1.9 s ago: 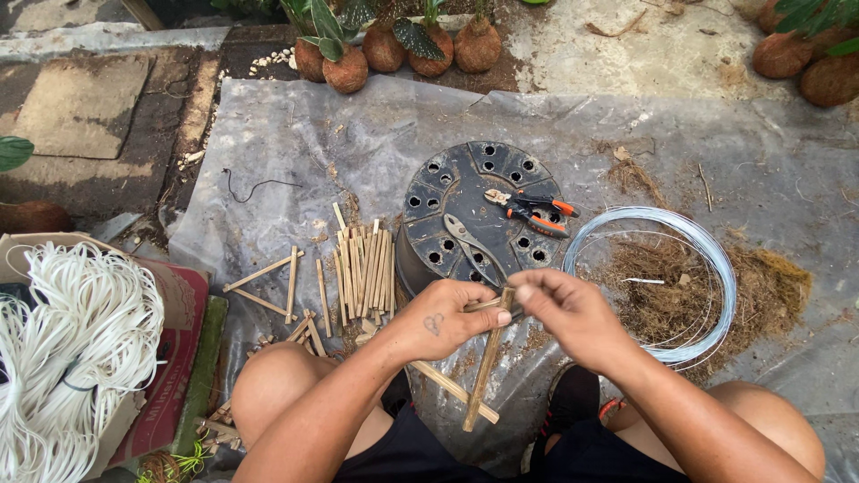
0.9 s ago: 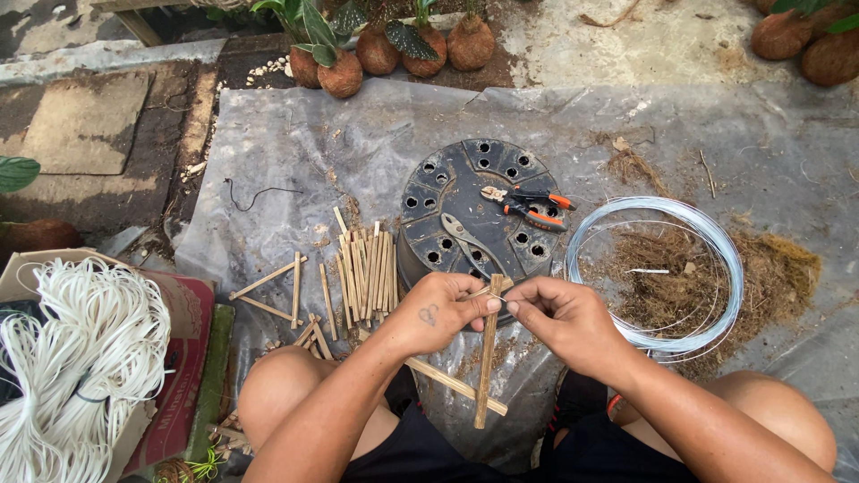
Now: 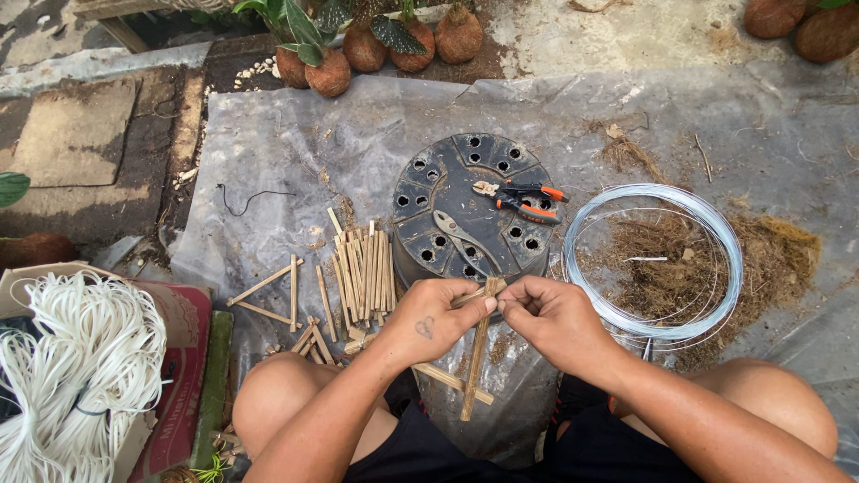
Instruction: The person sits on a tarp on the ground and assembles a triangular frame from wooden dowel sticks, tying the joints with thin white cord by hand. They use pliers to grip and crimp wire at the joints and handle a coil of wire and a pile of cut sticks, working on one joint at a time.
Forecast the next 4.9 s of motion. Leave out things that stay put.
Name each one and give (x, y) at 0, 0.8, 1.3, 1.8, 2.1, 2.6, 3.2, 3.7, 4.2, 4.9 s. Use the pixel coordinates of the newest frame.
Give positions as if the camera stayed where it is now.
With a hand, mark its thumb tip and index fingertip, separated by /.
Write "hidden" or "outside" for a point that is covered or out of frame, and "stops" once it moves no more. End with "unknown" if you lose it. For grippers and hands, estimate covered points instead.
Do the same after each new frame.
triangular wooden stick frame: (451, 343) (455, 377) (441, 357) (440, 349) (447, 357) (452, 385) (450, 384) (446, 357) (451, 379) (458, 411)
strand of thin white cord: (498, 301) (495, 318) (493, 311) (509, 323) (507, 327) (508, 341) (600, 266) (514, 328) (504, 343) (503, 357)
left hand: (492, 302)/(487, 304) (498, 346)/(493, 349) (495, 339)/(484, 337) (496, 323)/(485, 322) (494, 325)/(483, 333) (494, 344)/(484, 359) (507, 364)/(487, 365) (499, 333)/(487, 332) (491, 339)/(483, 353) (511, 382)/(491, 400)
right hand: (504, 307)/(500, 307) (502, 314)/(496, 307) (509, 319)/(507, 308) (524, 346)/(521, 335) (524, 338)/(512, 330) (518, 350)/(514, 355) (520, 336)/(506, 322) (521, 353)/(525, 346) (519, 353)/(515, 357) (497, 334)/(492, 331)

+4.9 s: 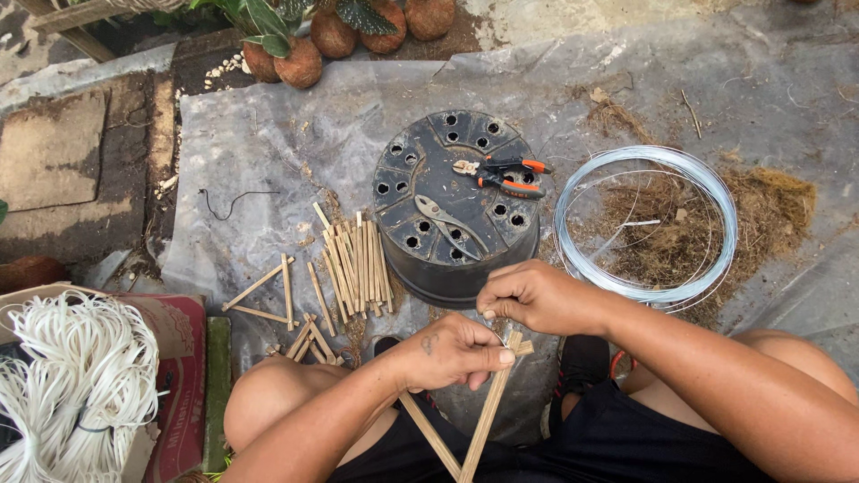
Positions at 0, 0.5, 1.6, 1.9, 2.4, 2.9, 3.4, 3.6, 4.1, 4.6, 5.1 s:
triangular wooden stick frame: (459, 393) (453, 360) (441, 340) (437, 342) (426, 326) (427, 323) (425, 329) (430, 335) (434, 344) (434, 370) (430, 365)
strand of thin white cord: (499, 335) (531, 280) (503, 295) (499, 295) (500, 281) (504, 279) (493, 282) (491, 284) (496, 287) (508, 328) (518, 309)
left hand: (509, 360)/(492, 379) (496, 314)/(490, 320) (495, 299)/(483, 304) (490, 303)/(481, 303) (492, 294)/(475, 298) (497, 294)/(478, 294) (487, 292)/(467, 299) (491, 294)/(474, 299) (497, 296)/(475, 306) (506, 336)/(480, 346) (501, 346)/(483, 346)
right hand: (492, 314)/(487, 311) (522, 329)/(506, 314) (510, 304)/(511, 292) (518, 304)/(500, 279) (503, 274)/(515, 293) (500, 281)/(507, 293) (507, 289)/(504, 278) (499, 289)/(495, 277) (508, 291)/(500, 278) (527, 331)/(505, 322) (530, 318)/(505, 298)

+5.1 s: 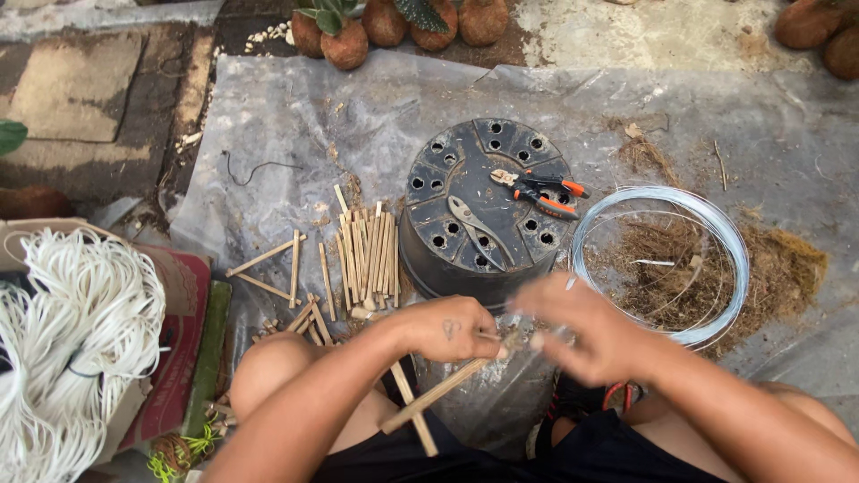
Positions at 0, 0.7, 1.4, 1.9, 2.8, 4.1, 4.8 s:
triangular wooden stick frame: (429, 365) (428, 311) (438, 299) (437, 308) (438, 307) (402, 296) (372, 259)
orange and black wire cutters: (537, 189) (534, 173) (544, 302) (533, 293) (531, 293) (543, 223) (538, 222)
silver slip-joint pliers: (476, 229) (476, 229) (476, 229) (476, 229) (476, 229) (476, 229) (505, 269)
strand of thin white cord: (526, 325) (538, 282) (531, 248) (534, 252) (533, 249) hidden hidden
left hand: (504, 358)/(484, 355) (497, 288)/(480, 288) (498, 262)/(486, 259) (495, 264)/(482, 267) (496, 263)/(480, 269) (447, 248)/(435, 232) (438, 226)/(431, 201)
right hand: (540, 336)/(519, 312) (528, 187)/(541, 157) (551, 342)/(534, 317) (539, 326)/(535, 276) (540, 325)/(543, 300) (492, 228)/(515, 192) (511, 285)/(478, 262)

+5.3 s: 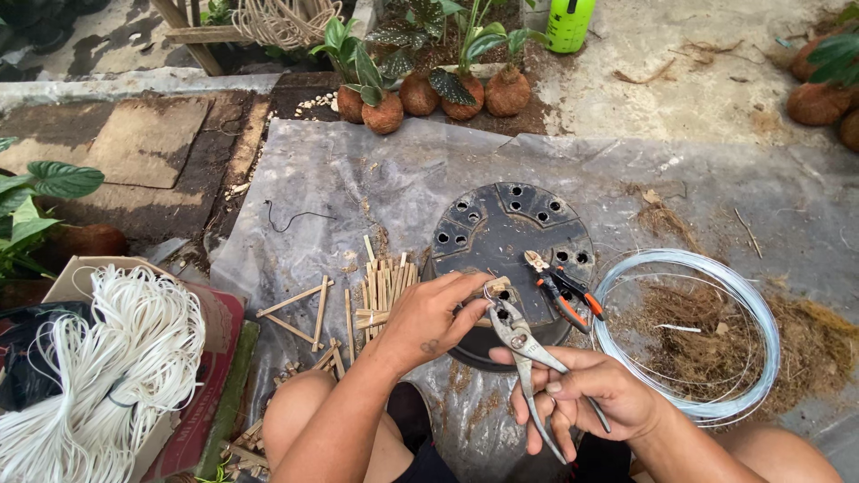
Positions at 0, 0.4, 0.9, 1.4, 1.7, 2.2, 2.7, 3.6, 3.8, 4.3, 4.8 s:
triangular wooden stick frame: (427, 315) (434, 314) (435, 313) (431, 313) (434, 316) (435, 321) (445, 314) (439, 315) (437, 318) (438, 324) (448, 323)
silver slip-joint pliers: (532, 358) (531, 357) (533, 356) (537, 355) (541, 347) (540, 330) (544, 361) (543, 357) (543, 349) (535, 338) (535, 367)
left hand: (484, 306)/(492, 277) (484, 308)/(493, 279) (488, 306)/(495, 274) (491, 305)/(497, 279) (496, 309)/(500, 283) (494, 308)/(492, 298) (501, 302)/(504, 276) (497, 309)/(502, 284) (497, 316)/(501, 293) (490, 305)/(488, 282) (489, 305)/(489, 278)
right hand: (557, 391)/(500, 357) (550, 388)/(496, 355) (544, 371)/(499, 365) (540, 372)/(523, 381) (544, 373)/(532, 381) (574, 359)/(565, 330) (551, 370)/(505, 359) (541, 373)/(523, 374) (549, 374)/(542, 358) (542, 373)/(536, 350) (547, 379)/(498, 360)

